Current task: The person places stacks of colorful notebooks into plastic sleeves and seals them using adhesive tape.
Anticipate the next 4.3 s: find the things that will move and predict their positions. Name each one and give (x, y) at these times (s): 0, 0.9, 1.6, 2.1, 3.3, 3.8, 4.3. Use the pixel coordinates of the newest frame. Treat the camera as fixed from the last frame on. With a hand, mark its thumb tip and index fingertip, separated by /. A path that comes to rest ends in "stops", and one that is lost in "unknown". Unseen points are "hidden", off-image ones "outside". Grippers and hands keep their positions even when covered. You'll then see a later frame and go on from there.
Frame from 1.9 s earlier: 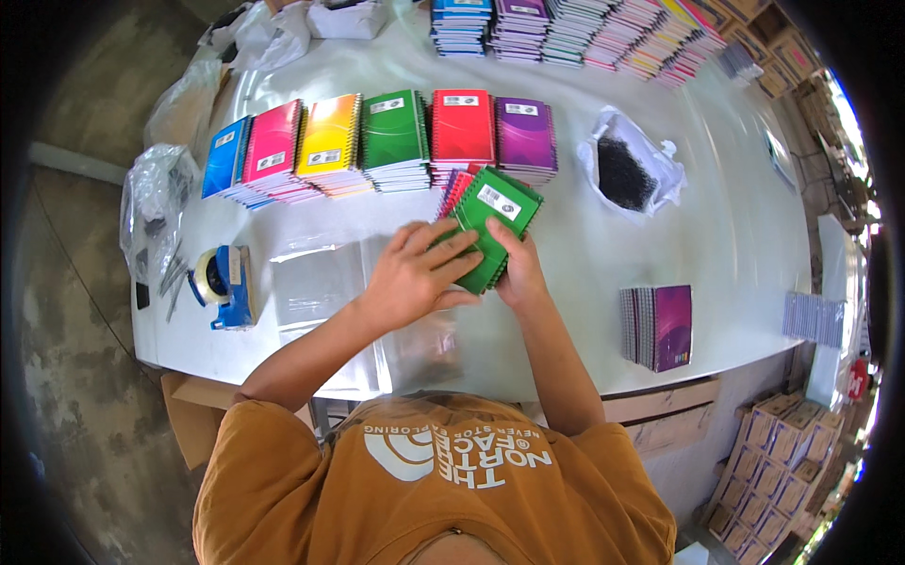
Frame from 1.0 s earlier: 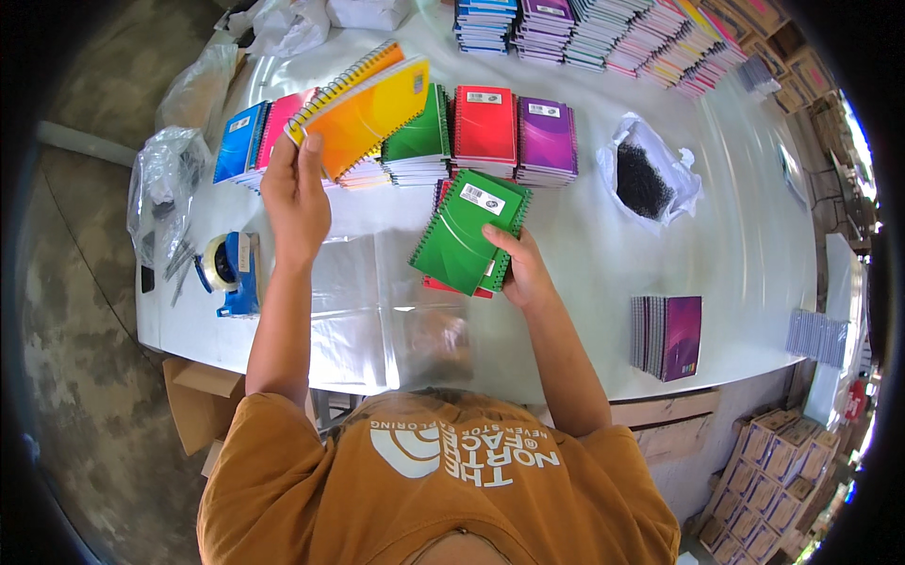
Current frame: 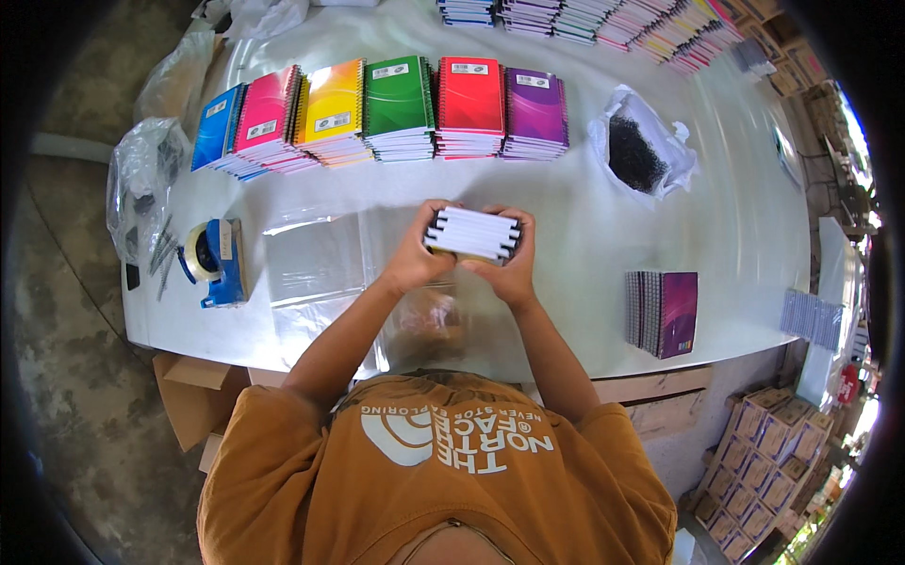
stack of colorful spiral notebooks: (472, 234) (471, 231) (434, 237) (427, 267) (337, 316) (331, 293) (341, 289)
yellow spiral notebooks: (462, 266) (479, 233) (421, 215) (422, 250) hidden hidden hidden
pink spiral notebook: (266, 109) (266, 109) (445, 229) (436, 260) hidden hidden hidden
blue spiral notebook: (216, 127) (216, 127) (216, 127) (216, 127) hidden (340, 286) (344, 286)
left hand: (462, 260)/(457, 211) (440, 234)/(434, 183) (406, 265)/(426, 235) (274, 164)/(254, 124) (358, 321)/(351, 266) (352, 300)/(350, 284) (334, 282)/(315, 281)
right hand: (460, 266)/(501, 211) (484, 238)/(490, 210) (465, 223)/(452, 209) (444, 257)/(444, 232) (344, 333)/(382, 266) (354, 281)/(385, 277) (388, 277)/(416, 272)

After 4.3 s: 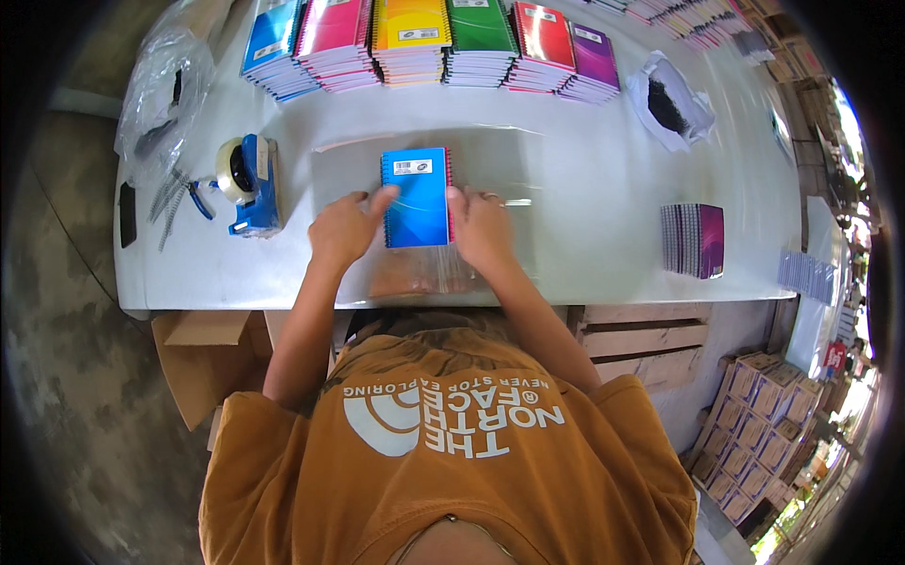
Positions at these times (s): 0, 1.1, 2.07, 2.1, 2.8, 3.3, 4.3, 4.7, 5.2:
left hand: (393, 201)/(362, 206) (347, 200)/(340, 197) (343, 197)/(336, 194) (343, 196)/(337, 191) (402, 212)/(399, 211) (403, 180)/(407, 144) (412, 210)/(400, 168) (239, 218)/(230, 218) (220, 243)/(224, 241)
right hand: (454, 196)/(474, 196) (506, 199)/(510, 195) (497, 200)/(495, 201) (497, 199)/(495, 200) (444, 205)/(452, 217) (420, 220)/(430, 223) (419, 212)/(428, 215) (437, 228)/(440, 230) (435, 224)/(421, 168)

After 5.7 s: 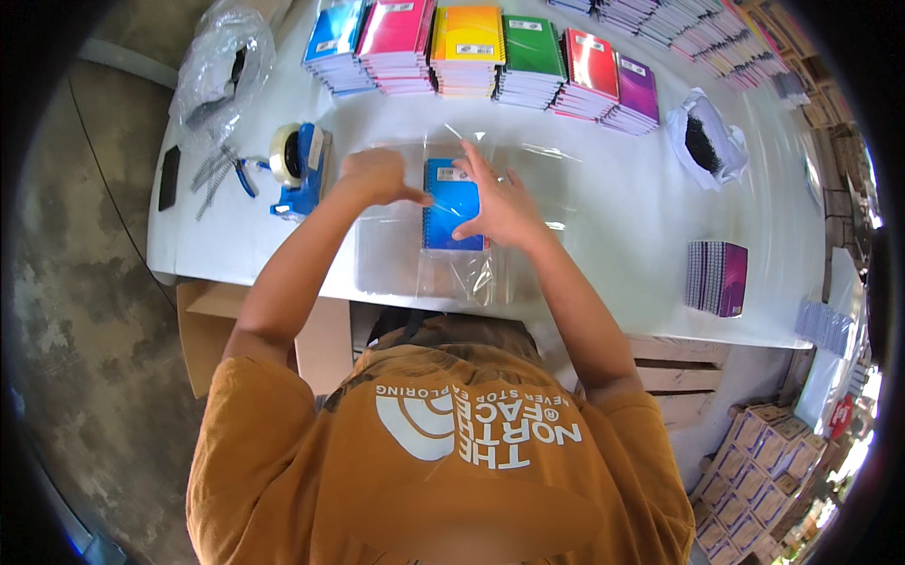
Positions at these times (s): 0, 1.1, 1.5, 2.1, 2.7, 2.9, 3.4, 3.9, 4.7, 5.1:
stack of colorful spiral notebooks: (455, 205) (457, 175) (453, 171) (450, 170) (450, 170) (453, 168) (448, 175) (447, 168) (446, 170) (434, 166)
blue spiral notebook: (454, 205) hidden hidden hidden (449, 191) (452, 189) (448, 188) (445, 187) (435, 183) (431, 181)
clear plastic wrapping sheet: (457, 215) (456, 179) (453, 173) (449, 176) (440, 178) (443, 176) (443, 179) (441, 174) (445, 174) (431, 174)
left hand: (435, 197)/(401, 184) (455, 187)/(429, 133) (446, 97)/(445, 85) (432, 194)/(447, 174) (270, 220)/(288, 222) (263, 214)/(270, 220) (437, 194)/(431, 219) (285, 191)/(292, 204) (466, 194)/(458, 221) (477, 253)/(470, 244)
right hand: (459, 232)/(475, 144) (453, 202)/(454, 162) (458, 201)/(445, 175) (462, 191)/(467, 161) (463, 190)/(474, 163) (464, 190)/(471, 163) (466, 205)/(440, 170) (465, 187)/(444, 158) (477, 199)/(467, 156) (436, 177)/(444, 119)

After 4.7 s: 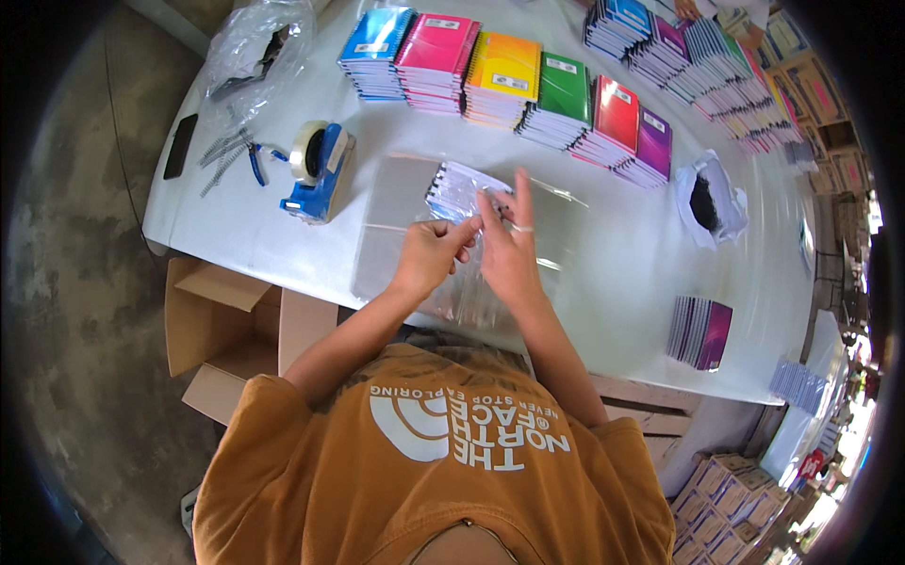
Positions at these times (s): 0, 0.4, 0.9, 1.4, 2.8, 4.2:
stack of colorful spiral notebooks: (467, 198) (456, 192) (428, 203) (434, 195) (423, 200) (424, 197)
clear plastic wrapping sheet: (465, 202) (451, 199) (428, 203) (434, 195) (423, 200) (424, 199)
left hand: (478, 222)/(465, 247) (476, 279)/(470, 269) (377, 169)/(388, 128) (423, 222)/(418, 196) (419, 224)/(437, 212) (419, 227)/(403, 247)
right hand: (488, 229)/(487, 187) (453, 201)/(471, 146) (480, 199)/(497, 142) (446, 185)/(462, 160) (439, 222)/(451, 183) (438, 228)/(429, 188)

